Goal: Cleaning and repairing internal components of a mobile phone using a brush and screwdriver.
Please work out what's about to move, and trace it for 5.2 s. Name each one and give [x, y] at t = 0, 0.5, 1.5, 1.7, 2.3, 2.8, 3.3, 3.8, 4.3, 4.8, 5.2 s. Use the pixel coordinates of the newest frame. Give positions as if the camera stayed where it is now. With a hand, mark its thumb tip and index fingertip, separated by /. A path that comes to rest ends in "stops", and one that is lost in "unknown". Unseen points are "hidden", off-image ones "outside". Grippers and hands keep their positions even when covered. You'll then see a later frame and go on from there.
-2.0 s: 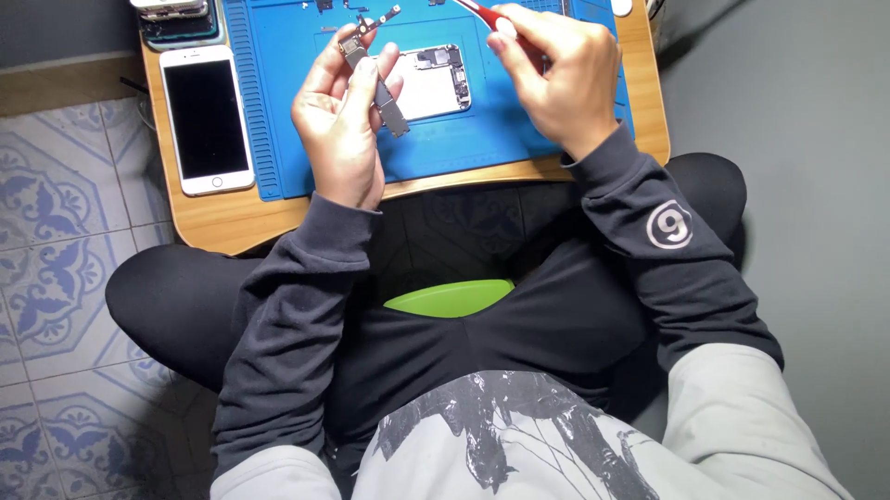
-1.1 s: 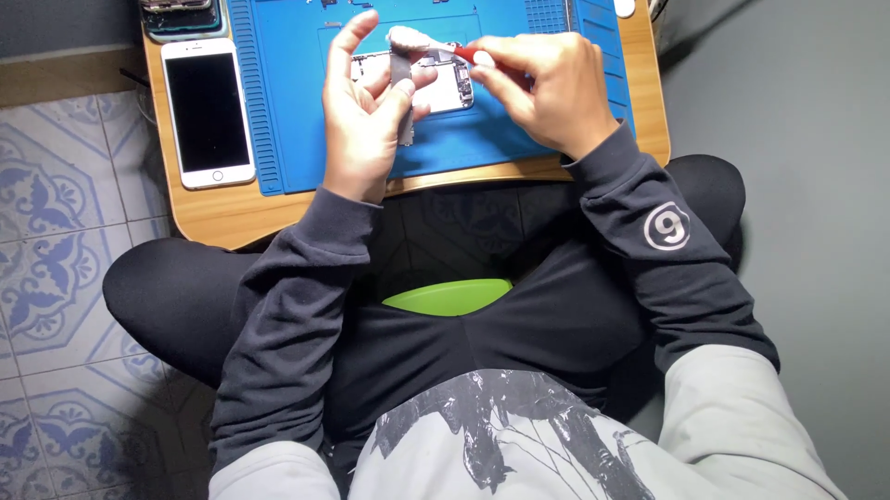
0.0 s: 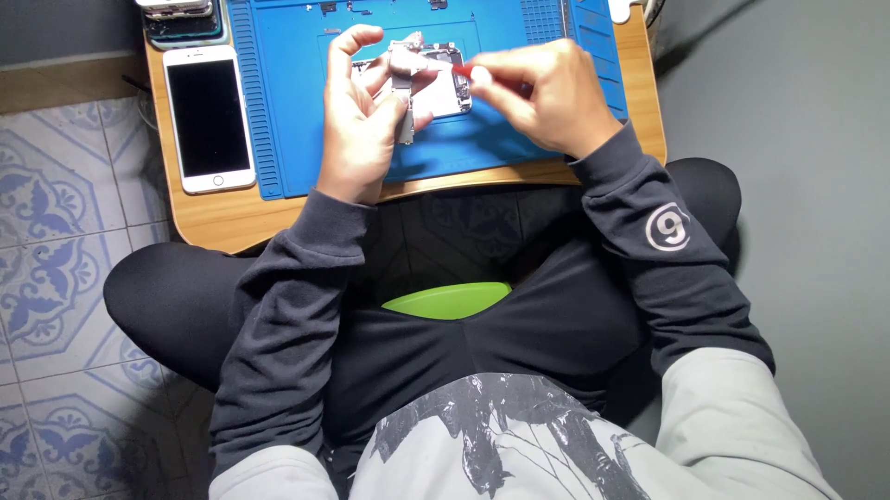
phone logic board: [402, 85] [404, 81] [393, 83] [392, 80] [401, 75] [399, 69] [394, 67] [399, 72] stops
red and white toothbrush: [469, 72] [473, 56] [451, 88] [451, 83] [474, 87] [464, 92] [465, 87] [468, 64] [473, 59] [469, 82] [475, 52]
left hand: [404, 103]/[371, 33] [407, 96]/[377, 31] [421, 124]/[396, 41] [413, 126]/[392, 45] [422, 130]/[405, 40] [406, 121]/[392, 23] [407, 119]/[382, 23] [418, 111]/[380, 20] [421, 111]/[384, 23] [416, 113]/[386, 23] [424, 112]/[388, 24]
right hand: [477, 77]/[470, 68] [477, 70]/[475, 52] [460, 93]/[449, 79] [460, 89]/[452, 76] [483, 94]/[473, 82] [471, 95]/[464, 86] [473, 91]/[466, 82] [475, 69]/[466, 60] [479, 64]/[473, 55] [476, 86]/[469, 78] [478, 57]/[474, 44]

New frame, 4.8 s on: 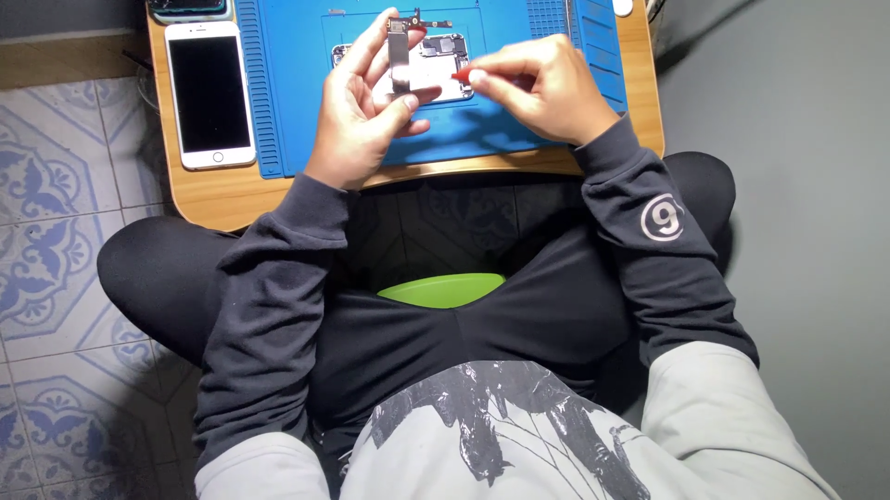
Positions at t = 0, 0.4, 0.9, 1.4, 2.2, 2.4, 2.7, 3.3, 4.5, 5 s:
phone logic board: [399, 61] [400, 63] [399, 63] [400, 63] [389, 61] [390, 38] [390, 49] [380, 52] [385, 54] [393, 48]
red and white toothbrush: [467, 75] [474, 44] [474, 55] [467, 74] [456, 119] [458, 89] [457, 88] [457, 98] [455, 104] [459, 97]
left hand: [414, 106]/[384, 12] [422, 104]/[387, 14] [422, 104]/[385, 13] [422, 104]/[387, 16] [404, 82]/[379, 17] [403, 72]/[382, 10] [386, 63]/[397, 41] [379, 65]/[384, 38] [376, 64]/[383, 32] [404, 108]/[390, 40]
right hand: [474, 79]/[467, 70] [477, 49]/[473, 36] [482, 60]/[478, 53] [472, 81]/[467, 71] [466, 123]/[453, 118] [461, 88]/[455, 80] [459, 86]/[457, 74] [462, 94]/[459, 79] [460, 102]/[456, 95] [464, 101]/[455, 93]

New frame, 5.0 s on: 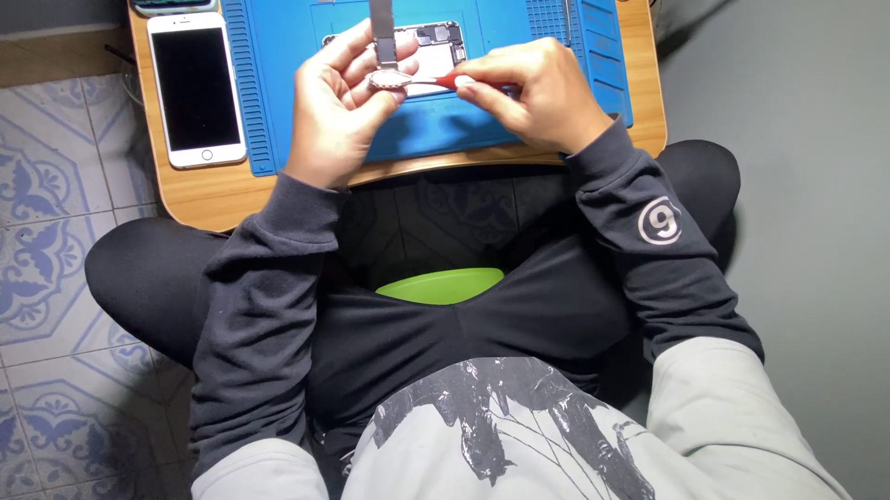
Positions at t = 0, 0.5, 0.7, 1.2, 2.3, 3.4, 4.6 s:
phone logic board: [384, 31] [388, 42] [388, 44] [410, 39] [413, 62] stops
red and white toothbrush: [455, 82] [461, 49] [463, 46] [442, 72] [440, 69] [436, 93] [429, 95]
left hand: [398, 94]/[381, 22] [403, 101]/[389, 31] [403, 100]/[389, 31] [400, 98]/[395, 51] [388, 104]/[389, 83] [384, 105]/[381, 109] [380, 111]/[385, 108]
right hand: [460, 86]/[450, 78] [466, 52]/[460, 46] [471, 49]/[467, 42] [449, 80]/[438, 63] [447, 74]/[441, 63] [441, 104]/[429, 87] [438, 103]/[425, 89]

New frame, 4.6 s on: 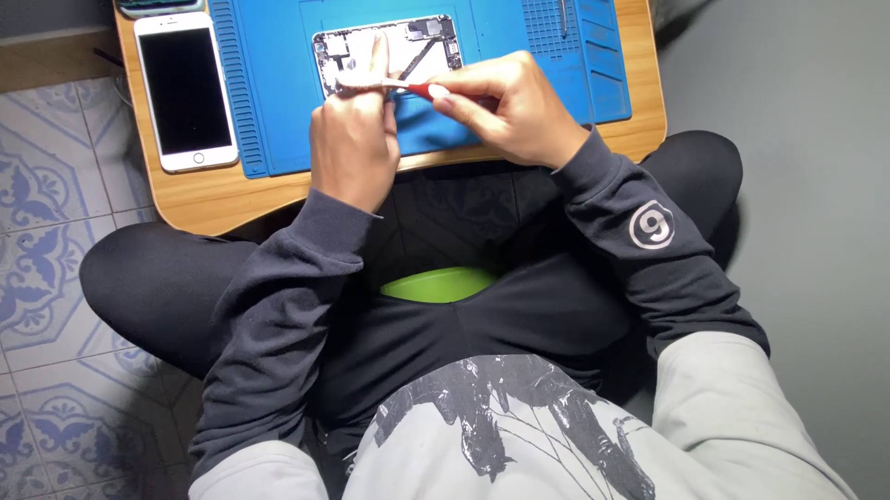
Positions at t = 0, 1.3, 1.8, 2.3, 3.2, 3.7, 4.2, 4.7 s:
phone logic board: [414, 62] [415, 59] [400, 45] [392, 47] [392, 67] [393, 65] [391, 67] [399, 69]
red and white toothbrush: [427, 92] [429, 91] [466, 33] [466, 54] [463, 48] [468, 35] [488, 25] [462, 43]
left hand: [379, 108]/[383, 105] [388, 107]/[384, 108] [412, 104]/[404, 56] [402, 95]/[395, 51] [436, 110]/[397, 24] [438, 109]/[397, 22] [431, 103]/[397, 25] [431, 107]/[407, 47]
right hand: [436, 99]/[422, 85] [440, 101]/[426, 84] [472, 35]/[475, 30] [473, 62]/[464, 54] [470, 59]/[460, 36] [473, 49]/[467, 21] [489, 41]/[483, 15] [466, 50]/[456, 38]

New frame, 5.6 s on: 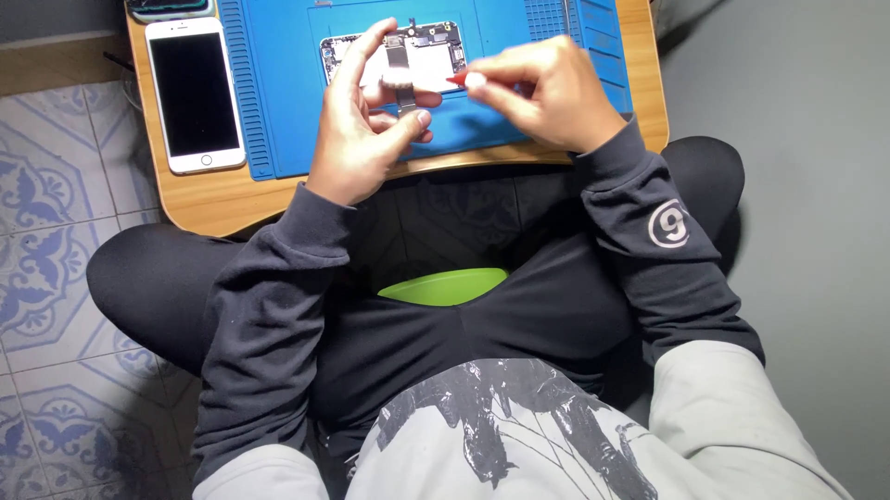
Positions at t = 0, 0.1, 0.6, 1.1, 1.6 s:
red and white toothbrush: [464, 79] [472, 52] [462, 102] [469, 71] [469, 72]
right hand: [470, 85]/[468, 74] [475, 54]/[469, 44] [475, 108]/[467, 97] [475, 78]/[470, 70] [475, 78]/[472, 68]

